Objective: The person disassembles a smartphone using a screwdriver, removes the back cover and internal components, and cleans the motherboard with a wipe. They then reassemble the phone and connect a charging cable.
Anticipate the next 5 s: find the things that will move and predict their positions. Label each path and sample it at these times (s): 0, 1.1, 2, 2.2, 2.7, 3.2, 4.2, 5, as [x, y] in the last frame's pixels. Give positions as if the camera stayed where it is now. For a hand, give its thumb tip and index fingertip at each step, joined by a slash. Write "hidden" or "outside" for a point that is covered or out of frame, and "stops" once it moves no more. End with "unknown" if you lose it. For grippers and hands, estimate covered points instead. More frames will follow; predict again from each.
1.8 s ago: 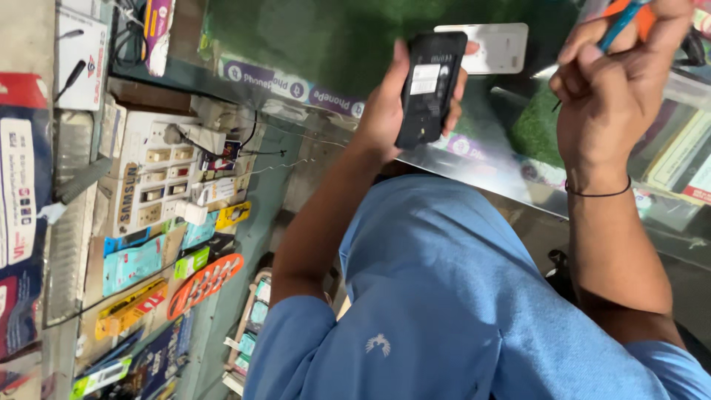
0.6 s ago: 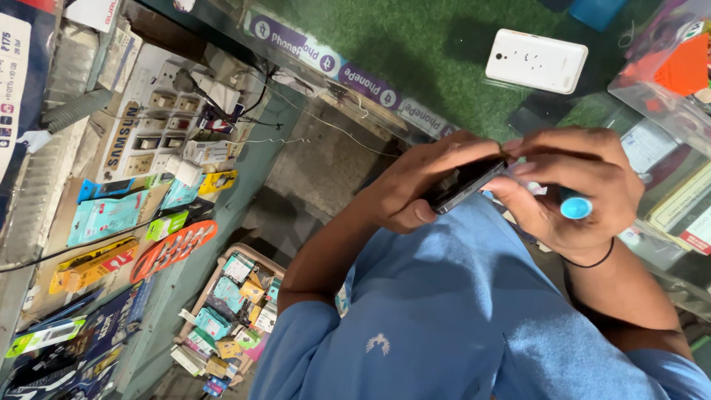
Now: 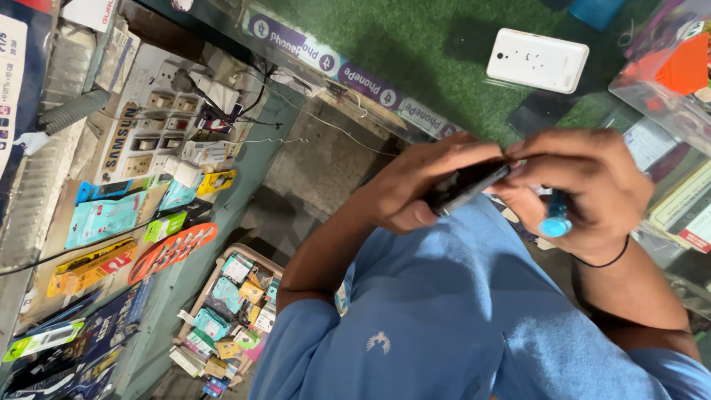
black smartphone body: [469, 187] [454, 190] [463, 194] [463, 187] [486, 177] [483, 179] [489, 165] [471, 195]
black plastic phone midframe: [469, 190] [452, 197] [461, 201] [460, 194] [486, 180] [483, 183] hidden hidden
blue screwdriver: [555, 218] [557, 135] [605, 183] [585, 191] [574, 204] [538, 206] [531, 160] [498, 166]
left hand: [421, 213]/[493, 147] [423, 124]/[512, 169] [419, 147]/[509, 169] [418, 159]/[500, 158] [454, 200]/[500, 145] [475, 202]/[496, 139] [473, 168]/[497, 145] [467, 160]/[494, 173]
right hand: [484, 183]/[525, 164] [497, 184]/[501, 146] [527, 191]/[527, 169] [527, 185]/[530, 162] [494, 186]/[532, 156] [485, 195]/[511, 171] [489, 180]/[513, 146] [496, 175]/[491, 149]

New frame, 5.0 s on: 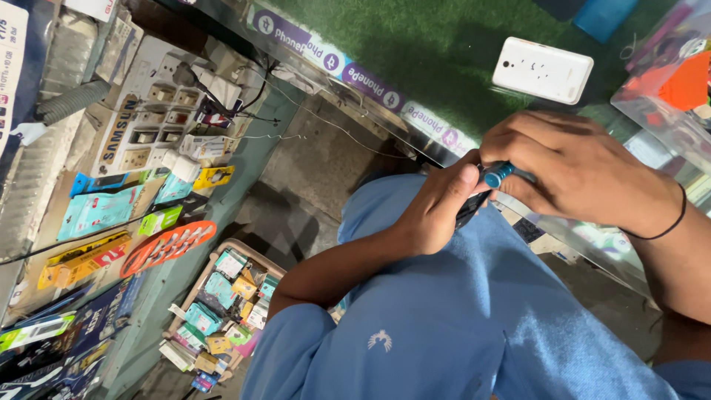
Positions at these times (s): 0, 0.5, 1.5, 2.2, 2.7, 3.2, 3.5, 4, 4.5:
black smartphone body: [472, 202] [472, 214] [467, 218] [469, 223] [468, 223] [465, 227] [464, 226] [460, 228] [457, 234]
blue screwdriver: [500, 174] [472, 185] [470, 188] [464, 197] [460, 205] [457, 214] [456, 215] [449, 216] [448, 230]
left hand: [469, 167]/[495, 181] [443, 170]/[492, 197] [442, 170]/[489, 201] [471, 186]/[487, 210] [471, 182]/[482, 216] [444, 171]/[481, 219] [443, 171]/[485, 213] [433, 164]/[479, 209] [432, 166]/[486, 199]
right hand: [498, 183]/[494, 158] [499, 195]/[475, 170] [488, 192]/[475, 170] [509, 199]/[485, 183] [499, 202]/[470, 191] [489, 201]/[455, 188] [492, 200]/[461, 192] [490, 206]/[455, 191] [468, 216]/[450, 199]

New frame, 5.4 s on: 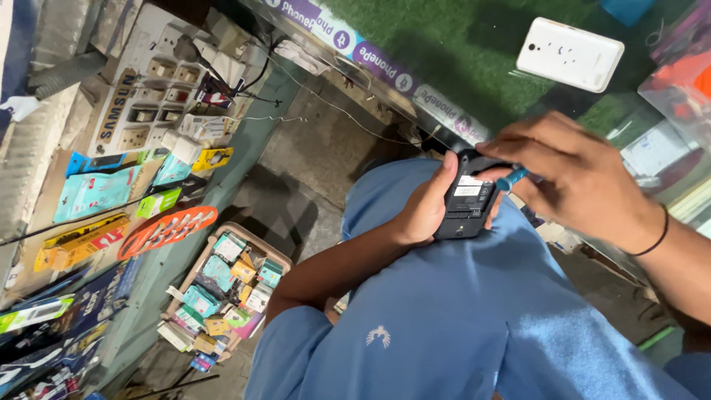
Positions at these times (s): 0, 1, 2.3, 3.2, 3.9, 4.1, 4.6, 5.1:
black smartphone body: [469, 197] [470, 191] [461, 211] [456, 216] [453, 181] [449, 158] [449, 145] [445, 134]
black plastic phone midframe: [467, 202] [468, 198] [459, 214] [454, 219] [452, 184] [448, 162] [448, 150] [444, 138]
blue screwdriver: [512, 179] [517, 167] [504, 235] [499, 238] [532, 195] [489, 164] [468, 146] [458, 126]
left hand: [448, 154]/[505, 178] [448, 149]/[502, 174] [482, 175]/[468, 173] [481, 175]/[464, 185] [444, 144]/[468, 150] [426, 126]/[466, 130] [424, 111]/[461, 112] [419, 97]/[464, 103]
right hand: [506, 181]/[490, 151] [497, 173]/[500, 139] [486, 200]/[481, 207] [489, 214]/[466, 212] [483, 188]/[485, 159] [452, 215]/[473, 107] [442, 187]/[476, 90] [436, 179]/[472, 79]

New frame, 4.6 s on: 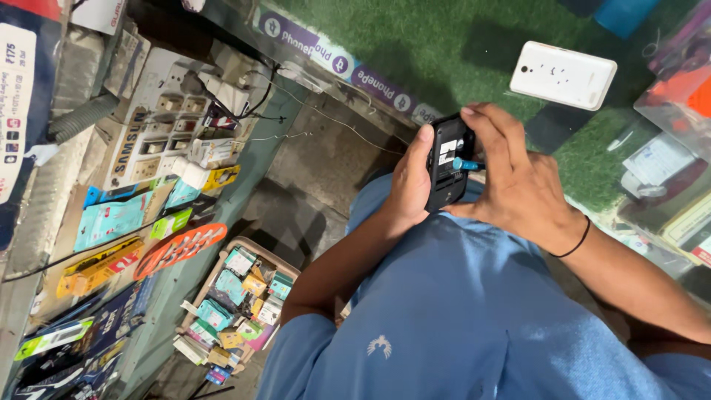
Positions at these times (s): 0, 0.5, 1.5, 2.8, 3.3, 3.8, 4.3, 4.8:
black smartphone body: [449, 163] [444, 152] [473, 140] [490, 199] [494, 203] [489, 206] [501, 198] [513, 176]
black plastic phone midframe: [448, 168] [443, 153] [484, 137] [503, 196] [504, 200] [498, 204] [509, 195] [519, 171]
blue screwdriver: [467, 166] [456, 145] [520, 206] [524, 192] [542, 182] [529, 180] [541, 179] [548, 170]
left hand: [423, 130]/[460, 129] [417, 117]/[462, 120] [446, 135]/[447, 74] [496, 180]/[528, 139] [507, 182]/[533, 139] [509, 190]/[530, 144] [518, 184]/[544, 136] [526, 160]/[534, 112]
right hand: [443, 205]/[471, 113] [437, 197]/[467, 101] [486, 166]/[504, 156] [487, 220]/[494, 188] [506, 201]/[508, 175] [504, 211]/[500, 175] [506, 210]/[508, 176] [508, 193]/[513, 152]

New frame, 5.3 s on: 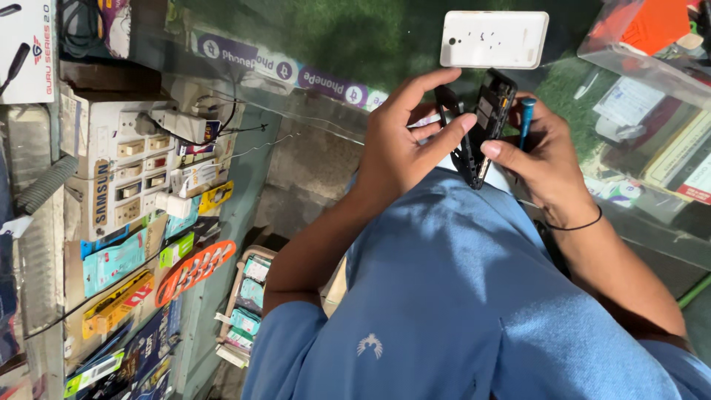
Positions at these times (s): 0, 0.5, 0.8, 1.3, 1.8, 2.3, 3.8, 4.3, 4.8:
black smartphone body: [491, 124] [523, 117] [530, 122] [547, 118] [523, 133] [498, 120] [469, 136] [466, 130] [467, 122]
black plastic phone midframe: [457, 136] [434, 128] [383, 101] [383, 80] [359, 64] stops
blue screwdriver: [524, 122] [547, 135] hidden hidden hidden [578, 136] [544, 157] [542, 153] [540, 147]
left hand: [468, 122]/[458, 74] [432, 139]/[418, 81] [364, 102]/[365, 55] [353, 59]/[355, 22] [454, 131]/[460, 105] [447, 113]/[455, 81] [431, 103]/[454, 76] [432, 107]/[447, 67] [432, 127]/[427, 41]
right hand: [487, 147]/[494, 108] [512, 149]/[518, 92] [515, 161]/[540, 92] [523, 157]/[567, 90] [489, 172]/[562, 111] [546, 155]/[553, 149] [501, 168]/[510, 175] [502, 163]/[509, 169] [501, 155]/[510, 161]

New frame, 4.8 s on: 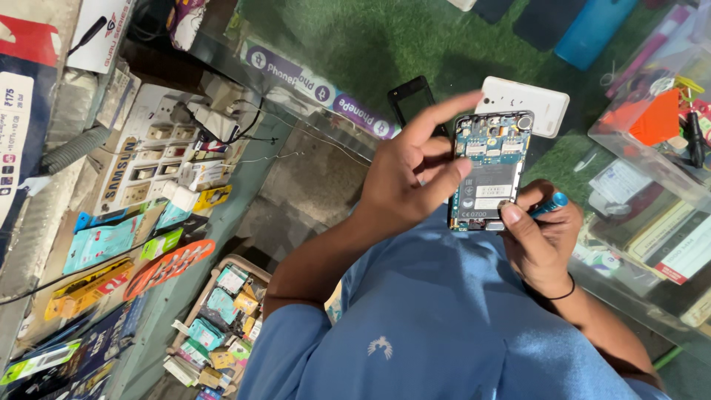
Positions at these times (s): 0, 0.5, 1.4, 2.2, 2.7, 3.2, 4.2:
black smartphone body: [490, 171] [488, 168] [486, 167] [454, 156] [427, 154] [398, 151] [349, 166]
blue screwdriver: [547, 206] [543, 203] [544, 203] hidden hidden [468, 151] [471, 152]
left hand: [465, 169]/[475, 96] [468, 172]/[475, 106] [469, 169]/[467, 98] [407, 122]/[479, 118] [373, 129]/[455, 114] [343, 130]/[426, 109] [293, 164]/[362, 126]
right hand: [511, 207]/[517, 214] [510, 207]/[515, 212] [510, 206]/[513, 211] [507, 168]/[506, 139] [478, 161]/[481, 151] [466, 160]/[484, 142] [425, 177]/[423, 174]

